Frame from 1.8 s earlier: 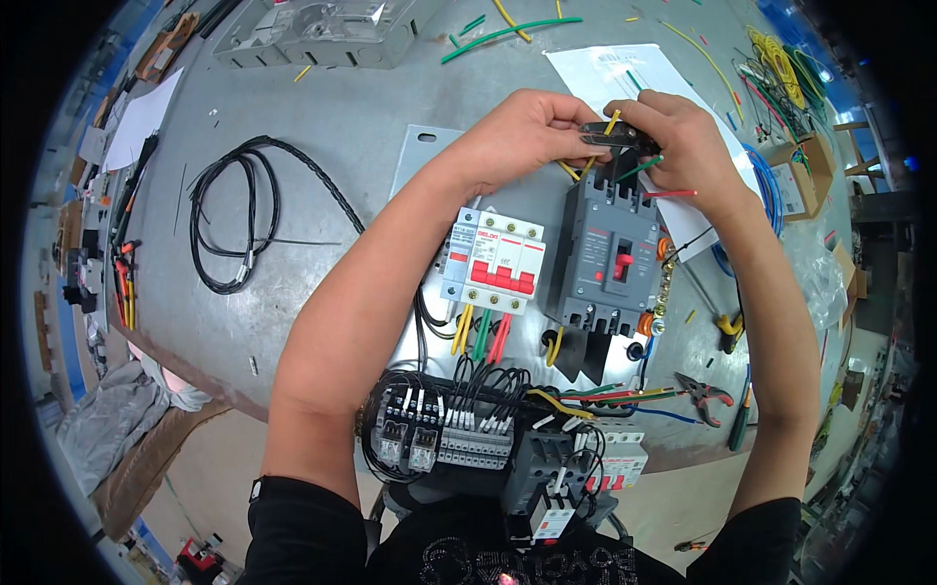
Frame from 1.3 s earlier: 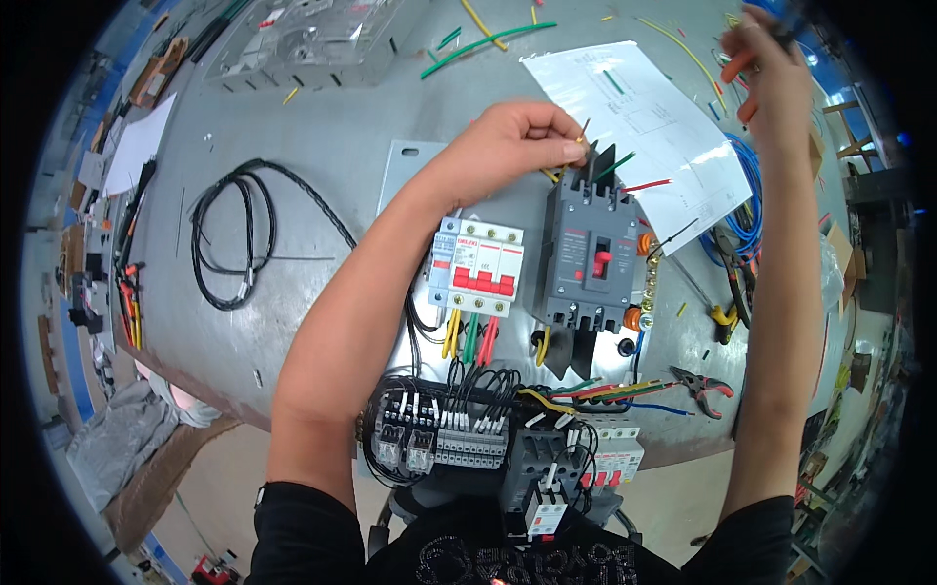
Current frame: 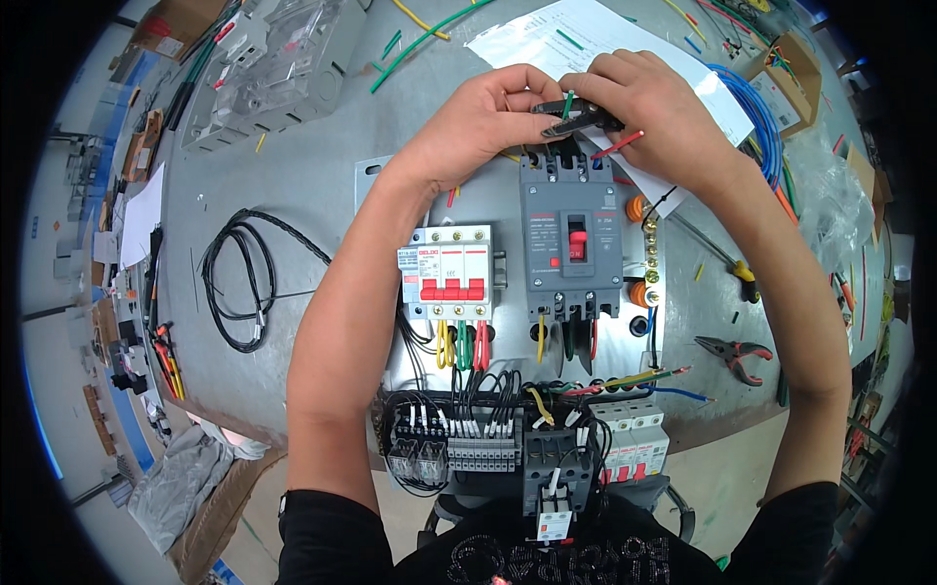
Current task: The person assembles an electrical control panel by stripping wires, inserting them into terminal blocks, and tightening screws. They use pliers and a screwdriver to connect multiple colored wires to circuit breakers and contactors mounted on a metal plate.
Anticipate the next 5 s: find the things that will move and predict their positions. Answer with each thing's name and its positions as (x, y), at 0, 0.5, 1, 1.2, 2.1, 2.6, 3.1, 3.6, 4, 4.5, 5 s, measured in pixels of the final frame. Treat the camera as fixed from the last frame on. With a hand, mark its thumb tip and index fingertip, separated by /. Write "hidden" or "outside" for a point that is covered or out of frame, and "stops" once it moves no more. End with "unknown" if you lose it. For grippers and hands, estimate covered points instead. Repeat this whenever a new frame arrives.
orange-handled wire stripper: (589, 114) (587, 115) (586, 114) (588, 113) (690, 23) (673, 115) (648, 78) (629, 124) stops
red wire: (618, 145) (618, 145) (618, 145) (618, 145) (618, 145) (628, 139) (596, 103) stops
left hand: (562, 126)/(562, 108) (563, 131)/(568, 117) (558, 135)/(566, 114) (559, 133)/(568, 113) (561, 129)/(561, 126) (599, 157)/(605, 146) (594, 132)/(601, 136) (593, 131)/(603, 138) (591, 134)/(605, 135) (595, 135)/(605, 138) (599, 135)/(608, 138)
right hand: (611, 114)/(573, 88) (610, 117)/(575, 89) (615, 120)/(578, 91) (617, 118)/(586, 93) (659, 1)/outside (637, 142)/(638, 122) (623, 104)/(624, 91) (651, 141)/(621, 102) (651, 137)/(626, 106) stops

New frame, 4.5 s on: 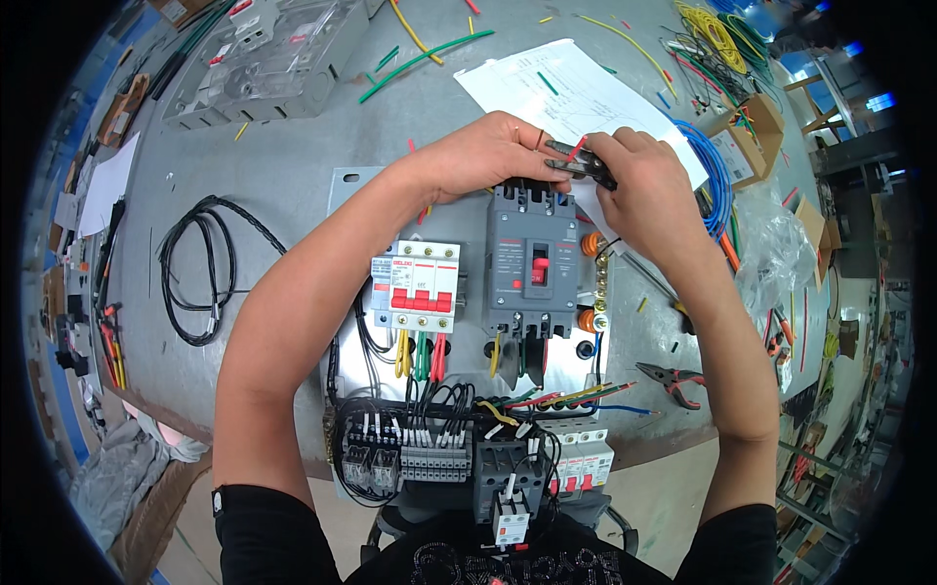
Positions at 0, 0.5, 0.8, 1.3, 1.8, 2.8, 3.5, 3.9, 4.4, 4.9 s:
orange-handled wire stripper: (591, 165) (594, 165) (592, 161) (786, 208) (698, 316) stops
white and black auxiliary contact block: (511, 524) (511, 524) (511, 524) (511, 524) (511, 524) (511, 524) (511, 524) (511, 524) (511, 524) (535, 515)
cigarette: hidden hidden hidden hidden hidden hidden hidden outside (339, 555) (504, 549)
red wire: (574, 152) (577, 149) (577, 145) (575, 179) (570, 170) stops
left hand: (564, 174)/(571, 177) (567, 174)/(574, 178) (568, 171)/(573, 177) (561, 158)/(566, 150) (309, 388)/(304, 340) (377, 492)/(347, 469) unknown
right hand: (610, 180)/(591, 150) (610, 177)/(595, 153) (609, 170)/(598, 152) (753, 209)/(747, 179) (755, 355)/(776, 335) (583, 458)/(600, 438) (582, 460)/(594, 451) (601, 451)/(606, 448) (601, 453)/(608, 447) (546, 520)/(567, 466)

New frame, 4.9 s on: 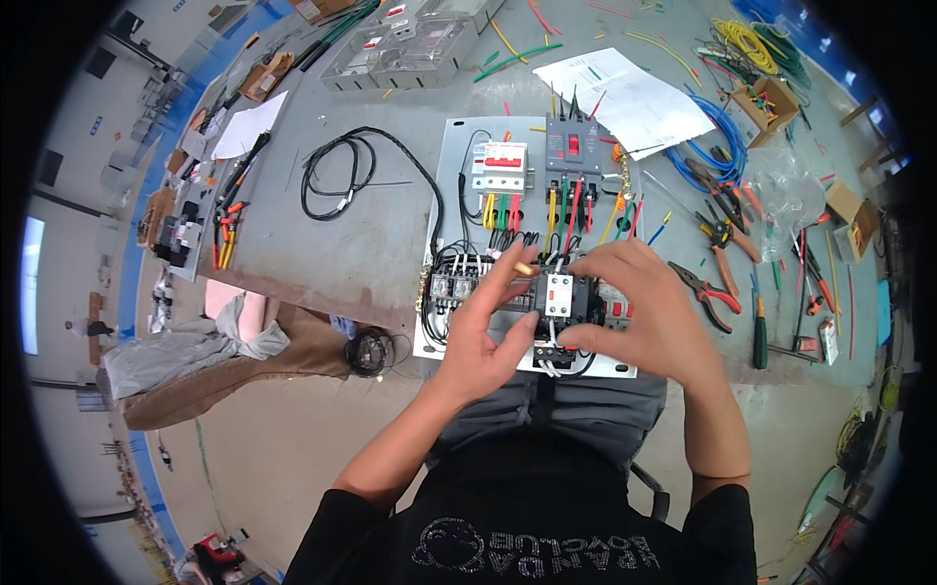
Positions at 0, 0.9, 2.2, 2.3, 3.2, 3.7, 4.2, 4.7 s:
white and black auxiliary contact block: (558, 295) (571, 293) (573, 286) (572, 284) (601, 369) (610, 362) (617, 358) (617, 358)
cigarette: (524, 269) (616, 277) (592, 268) (586, 266) (521, 246) (459, 565) (481, 559) (481, 559)
blue wire: (656, 234) (656, 234) (656, 234) (656, 234) (656, 234) (656, 234) (651, 255) (648, 238)
left hand: (529, 319)/(514, 243) (562, 328)/(531, 252) (561, 311)/(539, 239) (561, 309)/(540, 238) (533, 302)/(514, 232) outside (621, 295)/(626, 239) (645, 222)/(633, 220)
right hand: (571, 334)/(590, 275) (583, 308)/(593, 276) (573, 288)/(584, 266) (566, 283)/(579, 265) (617, 395)/(617, 362) (627, 387)/(629, 342) (649, 262)/(650, 254) (628, 254)/(633, 253)

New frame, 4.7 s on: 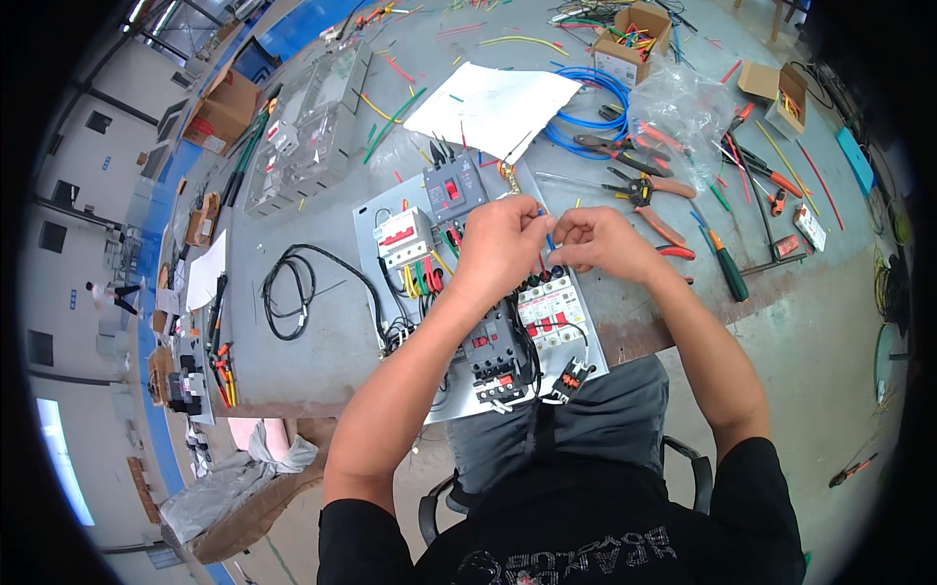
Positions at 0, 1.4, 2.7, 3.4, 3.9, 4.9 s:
left hand: (549, 223)/(540, 226) (517, 196)/(513, 195) (546, 254)/(532, 255) (541, 259)/(531, 270) (540, 256)/(526, 264) (542, 253)/(528, 252)
right hand: (552, 259)/(559, 253) (540, 243)/(570, 241) (550, 242)/(560, 245) (546, 234)/(557, 224) (544, 239)/(557, 238) (546, 233)/(560, 231)

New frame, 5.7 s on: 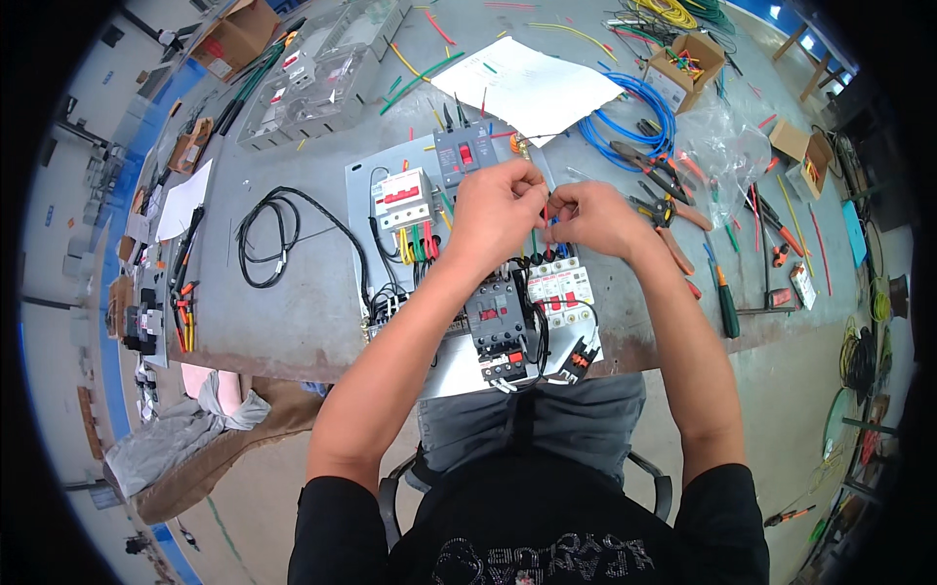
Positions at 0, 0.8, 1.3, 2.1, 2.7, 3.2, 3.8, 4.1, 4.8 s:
red wire: (548, 221) (550, 234) (550, 236) (552, 251) stops
yellow wire: hidden (516, 194) (516, 194) (516, 194) (516, 194) (516, 194) (516, 194) (516, 194) (527, 213)
left hand: (544, 191)/(542, 194) (551, 251)/(529, 252) (552, 257)/(533, 252) (534, 198)/(529, 191) (538, 258)/(536, 254) (532, 259)/(518, 251) (533, 257)/(518, 249) (533, 253)/(518, 243) (515, 183)/(510, 185)
right hand: (548, 239)/(557, 221) (549, 229)/(555, 224) (549, 229)/(553, 223) (536, 237)/(539, 220) (544, 225)/(546, 216) (538, 231)/(541, 205) (544, 236)/(550, 216) stops

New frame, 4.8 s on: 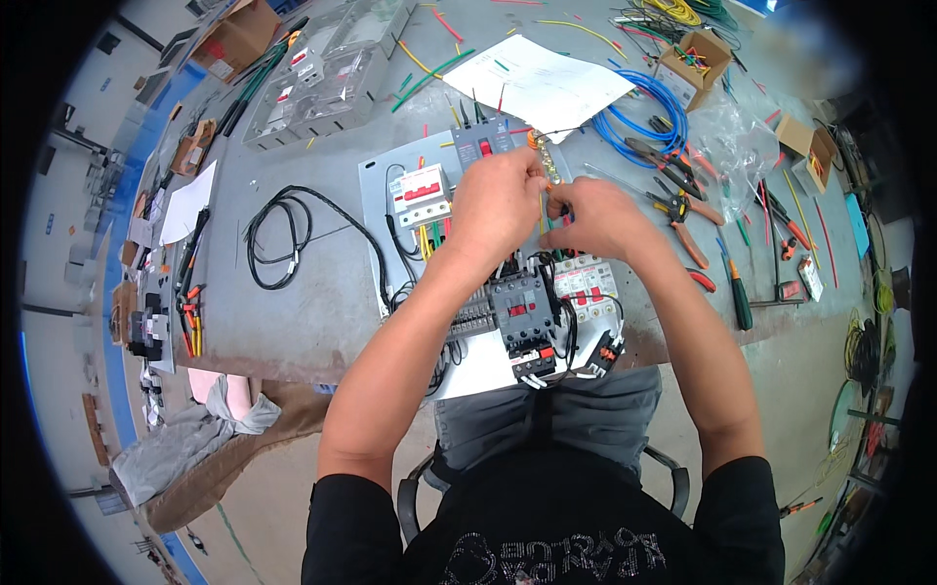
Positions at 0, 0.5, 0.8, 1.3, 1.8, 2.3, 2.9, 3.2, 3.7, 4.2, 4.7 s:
yellow wire: (546, 209) (552, 234) (545, 241) (542, 242) hidden hidden hidden hidden hidden hidden hidden
left hand: (535, 180)/(530, 181) (541, 224)/(532, 230) (540, 243)/(542, 239) (536, 254)/(528, 250) (546, 253)/(519, 253) (543, 255)/(526, 252) (537, 250)/(518, 245) (535, 255)/(516, 250) (521, 251)/(507, 248) (523, 246)/(501, 239) (532, 243)/(512, 237)
right hand: (552, 245)/(567, 217) (546, 234)/(558, 217) (549, 224)/(545, 202) (544, 223)/(543, 203) (539, 224)/(542, 211) (546, 218)/(545, 211) (541, 214)/(540, 202) (543, 219)/(541, 205) (524, 214)/(522, 200) (527, 213)/(533, 206) (534, 218)/(539, 209)

